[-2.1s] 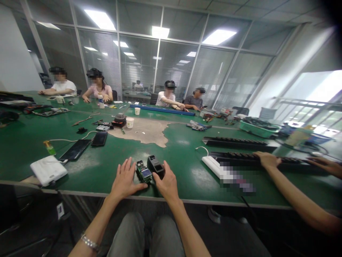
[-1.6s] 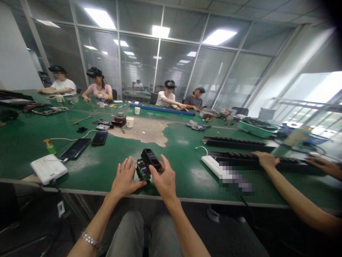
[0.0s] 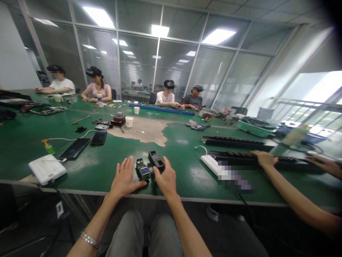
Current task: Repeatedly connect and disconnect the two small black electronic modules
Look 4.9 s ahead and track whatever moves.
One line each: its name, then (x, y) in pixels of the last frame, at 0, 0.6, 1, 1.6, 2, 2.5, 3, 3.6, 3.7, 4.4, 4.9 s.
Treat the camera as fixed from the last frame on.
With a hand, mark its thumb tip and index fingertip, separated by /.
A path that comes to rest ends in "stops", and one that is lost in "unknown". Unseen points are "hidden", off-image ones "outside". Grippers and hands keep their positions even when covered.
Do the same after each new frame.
black plastic module casing: (157, 161) (156, 164) (153, 159) (143, 165) (143, 168) (152, 158) (157, 162) (158, 163) (158, 163) (145, 162) (144, 167)
right hand: (157, 167)/(165, 156) (156, 172)/(165, 160) (155, 166)/(163, 155) (143, 173)/(152, 158) (142, 178)/(153, 162) (153, 165)/(161, 154) (158, 168)/(165, 159) (157, 170)/(166, 160) (159, 169)/(167, 160) (146, 170)/(155, 157) (144, 174)/(155, 160)

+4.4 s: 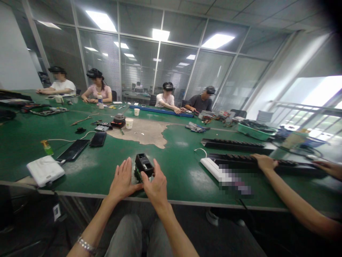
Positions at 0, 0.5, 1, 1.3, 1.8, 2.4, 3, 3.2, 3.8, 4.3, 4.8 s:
black plastic module casing: (144, 164) (143, 169) (144, 166) (155, 161) (158, 165) (159, 166) (145, 164) (144, 164) (143, 169) (145, 160) (157, 163)
circuit board module with small display: (138, 175) (138, 175) (138, 175) (138, 175) (138, 175) (146, 172) (140, 176) (138, 176) (139, 174) (140, 172) (142, 171)
right hand: (145, 172)/(154, 159) (143, 176)/(154, 162) (143, 174)/(152, 161) (156, 167)/(164, 156) (159, 171)/(169, 161) (160, 170)/(168, 162) (147, 171)/(157, 159) (145, 171)/(155, 158) (142, 178)/(152, 164) (148, 168)/(150, 159) (158, 168)/(162, 161)

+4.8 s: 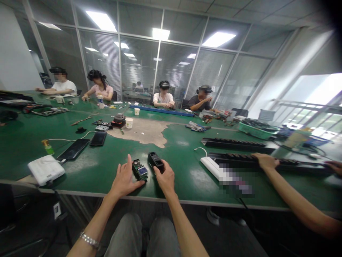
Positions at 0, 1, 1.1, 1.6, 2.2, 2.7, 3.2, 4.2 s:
black plastic module casing: (156, 162) (155, 162) (153, 159) (139, 162) (138, 167) (138, 165) (153, 162) (152, 161)
left hand: (143, 181)/(130, 155) (138, 179)/(128, 155) (138, 179)/(128, 156) (139, 178)/(126, 155) (135, 178)/(129, 156) (138, 177)/(128, 156) (142, 179)/(129, 155) (138, 178)/(127, 155)
right hand: (157, 167)/(161, 160) (156, 169)/(160, 162) (153, 166)/(158, 159) (140, 168)/(144, 159) (137, 175)/(145, 163) (137, 170)/(144, 159) (153, 166)/(159, 158) (152, 166)/(156, 160)

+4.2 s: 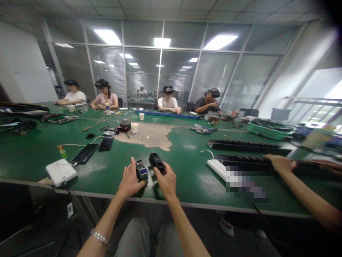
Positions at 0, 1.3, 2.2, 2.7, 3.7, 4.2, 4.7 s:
black plastic module casing: (157, 163) (141, 169) (157, 162) (156, 164) (142, 165) (141, 168) (147, 158)
left hand: (144, 180)/(133, 158) (137, 177)/(133, 158) (146, 180)/(132, 157) (146, 180)/(132, 157) (141, 176)/(131, 158) (139, 178)/(132, 158) (145, 181)/(132, 158)
right hand: (157, 168)/(160, 162) (140, 175)/(148, 165) (157, 167)/(163, 159) (155, 170)/(164, 160) (141, 171)/(148, 160) (140, 177)/(148, 164) (146, 164)/(154, 155)

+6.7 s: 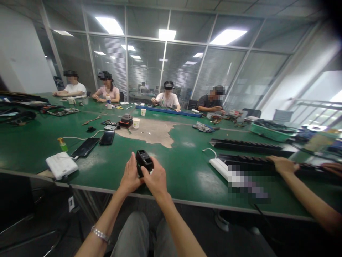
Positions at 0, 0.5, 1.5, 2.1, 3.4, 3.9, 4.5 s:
black plastic module casing: (144, 161) (143, 165) (158, 160) (159, 160) (145, 165) (145, 165) (160, 155)
right hand: (144, 167)/(150, 156) (142, 170)/(149, 159) (158, 165)/(165, 156) (160, 166)/(166, 159) (145, 172)/(152, 161) (145, 173)/(149, 162) (162, 160)/(165, 153)

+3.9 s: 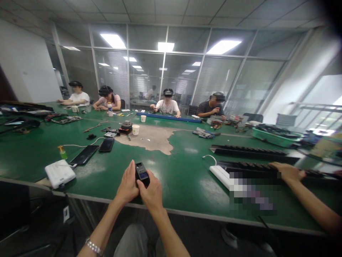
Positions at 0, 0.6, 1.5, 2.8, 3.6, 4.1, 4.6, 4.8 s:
black plastic module casing: (142, 173) (157, 162) (156, 167) (142, 170) (141, 170) (158, 169) (156, 167) (147, 165)
left hand: (137, 181)/(133, 162) (146, 187)/(132, 161) (147, 186)/(132, 161) (143, 185)/(132, 161) (144, 184)/(132, 161) (147, 188)/(133, 161) (145, 185)/(131, 161) (145, 185)/(131, 161)
right hand: (141, 181)/(146, 170) (158, 168)/(163, 160) (156, 175)/(165, 165) (142, 177)/(147, 166) (143, 175)/(146, 167) (160, 173)/(164, 166) (157, 171)/(162, 164) (147, 171)/(153, 162)

